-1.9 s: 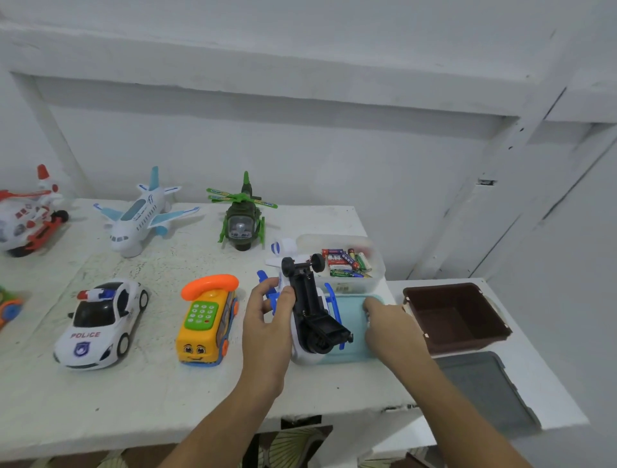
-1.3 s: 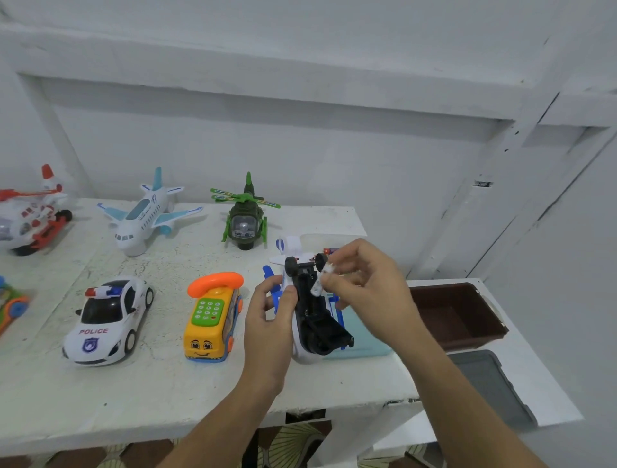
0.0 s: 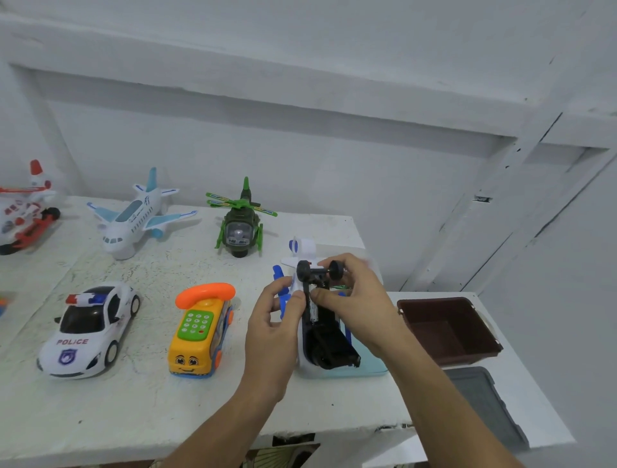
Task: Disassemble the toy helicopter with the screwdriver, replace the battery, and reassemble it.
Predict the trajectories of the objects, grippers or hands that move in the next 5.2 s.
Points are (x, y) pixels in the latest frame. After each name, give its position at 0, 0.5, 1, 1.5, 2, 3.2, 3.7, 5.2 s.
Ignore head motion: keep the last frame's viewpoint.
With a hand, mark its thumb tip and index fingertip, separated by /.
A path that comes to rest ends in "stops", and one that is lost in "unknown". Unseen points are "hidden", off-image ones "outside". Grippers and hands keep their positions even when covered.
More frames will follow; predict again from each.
white and blue toy helicopter: (315, 317) (306, 311) (303, 322) (302, 329) (298, 334) (294, 342) (306, 338) (330, 325)
white battery: hidden (301, 301) (298, 310) (297, 316) (294, 321) hidden hidden hidden
white battery: hidden (365, 323) (340, 300) (355, 273) (304, 309) (291, 324) (302, 323) (323, 311)
blue battery: hidden hidden (372, 346) (372, 346) (372, 346) (372, 346) (360, 328) (335, 311)
left hand: (298, 290)/(296, 274) (287, 289)/(286, 276) (284, 298)/(282, 284) (284, 302)/(281, 289) (279, 307)/(277, 292) (276, 312)/(273, 300) (287, 310)/(285, 298) (307, 300)/(307, 289)
right hand: (311, 287)/(319, 267) (371, 310)/(370, 309) (343, 308)/(345, 301) (349, 281)/(354, 260) (299, 313)/(309, 301) (370, 310)/(368, 312) (365, 319)/(368, 312) (334, 306)/(347, 306)

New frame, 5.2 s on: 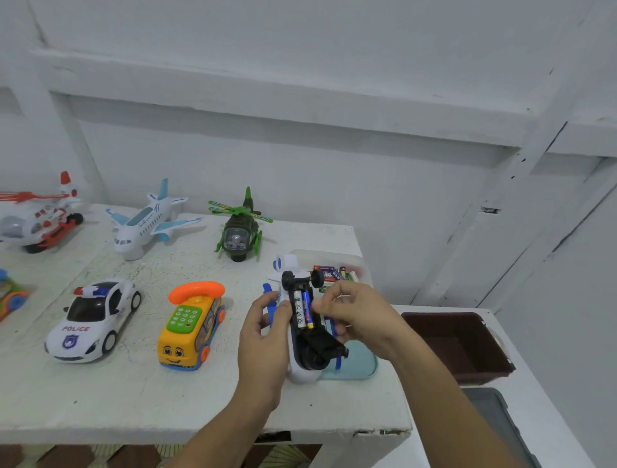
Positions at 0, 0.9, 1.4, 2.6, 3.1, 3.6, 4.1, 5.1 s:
white and blue toy helicopter: (305, 323) (292, 321) (290, 320) (296, 294) (297, 299) (296, 304) (295, 306) (301, 306)
red-handled screwdriver: hidden hidden hidden (371, 267) (381, 198) (338, 229) stops
left hand: (285, 298)/(284, 287) (272, 296)/(272, 286) (272, 289)/(275, 281) (296, 280)/(280, 265) (298, 284)/(281, 269) (296, 286)/(277, 272) (295, 288)/(278, 274) (302, 289)/(285, 277)
right hand: (308, 304)/(323, 306) (299, 295)/(292, 284) (294, 295)/(292, 280) (366, 273)/(359, 264) (406, 176)/(398, 186) (351, 205)/(346, 204) (360, 203)/(353, 204) (348, 211)/(343, 198)

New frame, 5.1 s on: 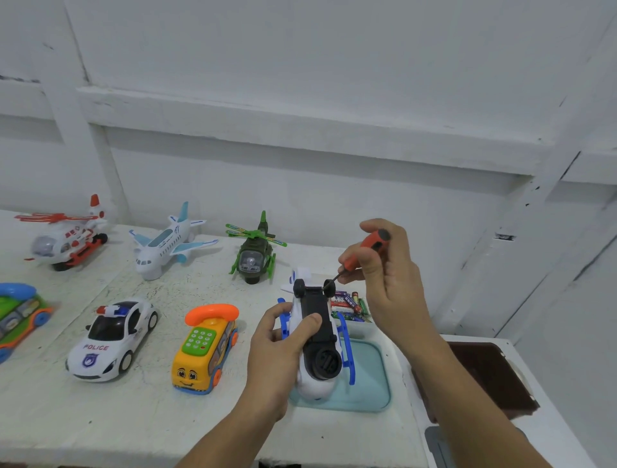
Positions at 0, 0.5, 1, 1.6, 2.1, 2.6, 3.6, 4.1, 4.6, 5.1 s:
white and blue toy helicopter: (315, 333) (315, 333) (317, 332) (322, 334) (319, 335) (316, 326) (309, 307) (338, 285) (363, 252) (349, 220)
red-handled screwdriver: (354, 260) (353, 254) (348, 252) (352, 263) (354, 265) (357, 263) (340, 299) (343, 305) (346, 312) (346, 312)
left hand: (316, 316)/(300, 303) (316, 315)/(298, 302) (320, 313)/(301, 300) (324, 318)/(304, 301) (321, 318)/(303, 305) (314, 310)/(297, 298) (310, 296)/(292, 290) (306, 261)/(327, 265) (343, 262)/(330, 241) (339, 218)/(338, 209)
right hand: (363, 242)/(358, 230) (377, 230)/(363, 224) (367, 232)/(366, 218) (362, 240)/(348, 225) (353, 242)/(383, 254) (365, 263)/(367, 258) (353, 292)/(344, 293) (347, 285)/(354, 261) (362, 255)/(368, 241) (361, 215)/(347, 212)

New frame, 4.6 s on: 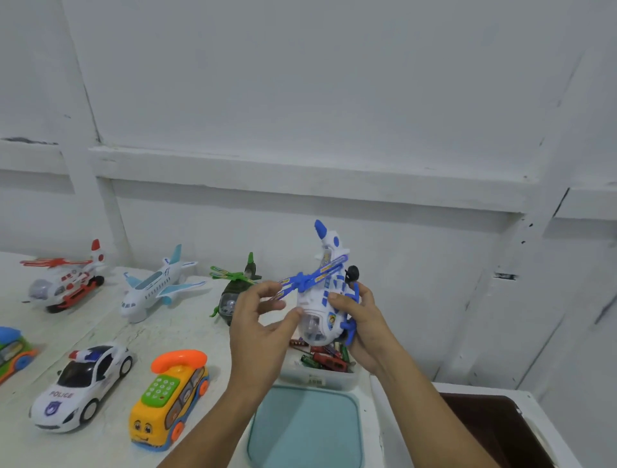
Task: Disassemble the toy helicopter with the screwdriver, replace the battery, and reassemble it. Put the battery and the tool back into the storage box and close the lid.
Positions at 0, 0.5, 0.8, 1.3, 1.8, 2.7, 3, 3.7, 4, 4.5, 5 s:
white and blue toy helicopter: (324, 297) (322, 265) (322, 274) (321, 298) stops
teal container lid: (306, 430) (306, 430) (306, 430) (306, 430) (306, 430) (307, 427) (307, 430) (321, 316) (319, 337) (318, 344) (319, 354)
clear plastic container of batteries: (317, 360) (317, 360) (317, 360) (317, 360) (317, 360) (317, 360) (317, 360) (317, 360) (317, 360) (316, 365) (317, 375)
left hand: (300, 308)/(284, 287) (308, 261)/(310, 252) (312, 268)/(314, 263) (311, 293)/(317, 290) (310, 292)/(307, 291) (262, 416)/(256, 398) (257, 430)/(261, 405) (273, 308)/(273, 316) (278, 343)/(274, 327) (276, 351)/(272, 334) (276, 363)/(271, 348)
right hand: (324, 300)/(336, 285) (332, 257)/(320, 255) (332, 266)/(322, 262) (327, 289)/(320, 285) (329, 289)/(335, 288) (356, 415)/(360, 403) (362, 429)/(359, 420) (365, 315)/(369, 328) (359, 357)/(362, 343) (357, 366)/(354, 344) (359, 363)/(355, 347)

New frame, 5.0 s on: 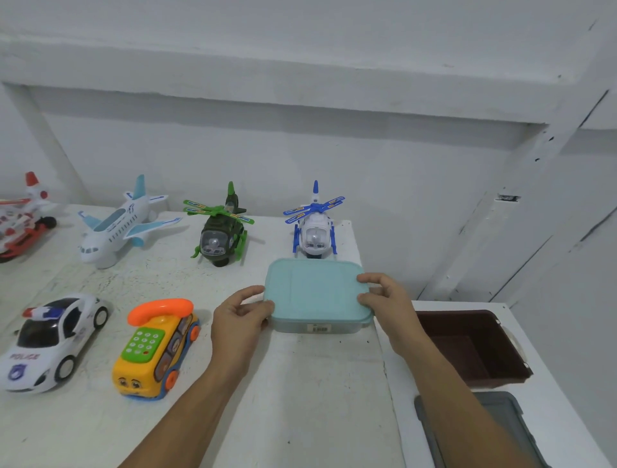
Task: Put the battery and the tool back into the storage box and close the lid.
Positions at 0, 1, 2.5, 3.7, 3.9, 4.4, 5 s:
teal container lid: (317, 290) (318, 291) (505, 316) (480, 338) (498, 336) stops
clear plastic container of batteries: (317, 313) (317, 313) (490, 330) (461, 355) (461, 356) (461, 356) hidden
gray storage box lid: (486, 429) (486, 429) (486, 429) (486, 429) (486, 429) (513, 422) (555, 358)
left hand: (273, 305)/(266, 289) (278, 265)/(271, 279) (481, 314)/(452, 303) (445, 348)/(424, 335) (454, 358)/(442, 345) (445, 445)/(424, 432) (461, 382)/(449, 371)
right hand: (362, 299)/(357, 283) (355, 267)/(355, 279) (520, 318)/(520, 314) (484, 340)/(481, 333) (512, 351)/(510, 340) (530, 441)/(527, 427) (549, 366)/(555, 358)

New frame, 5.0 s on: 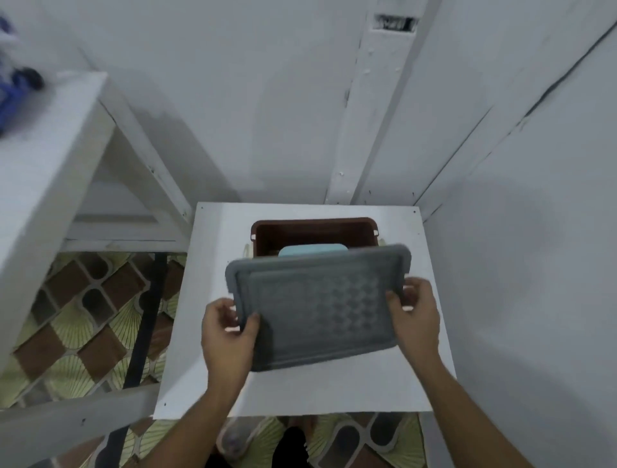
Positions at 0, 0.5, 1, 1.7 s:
gray storage box lid: (318, 306) (317, 265) stops
left hand: (257, 316)/(237, 304) (258, 262)/(250, 252) (262, 263)/(241, 255) (268, 265)/(254, 244)
right hand: (388, 294)/(398, 284) (372, 255)/(378, 244) (370, 255)/(393, 244) (368, 262)/(381, 245)

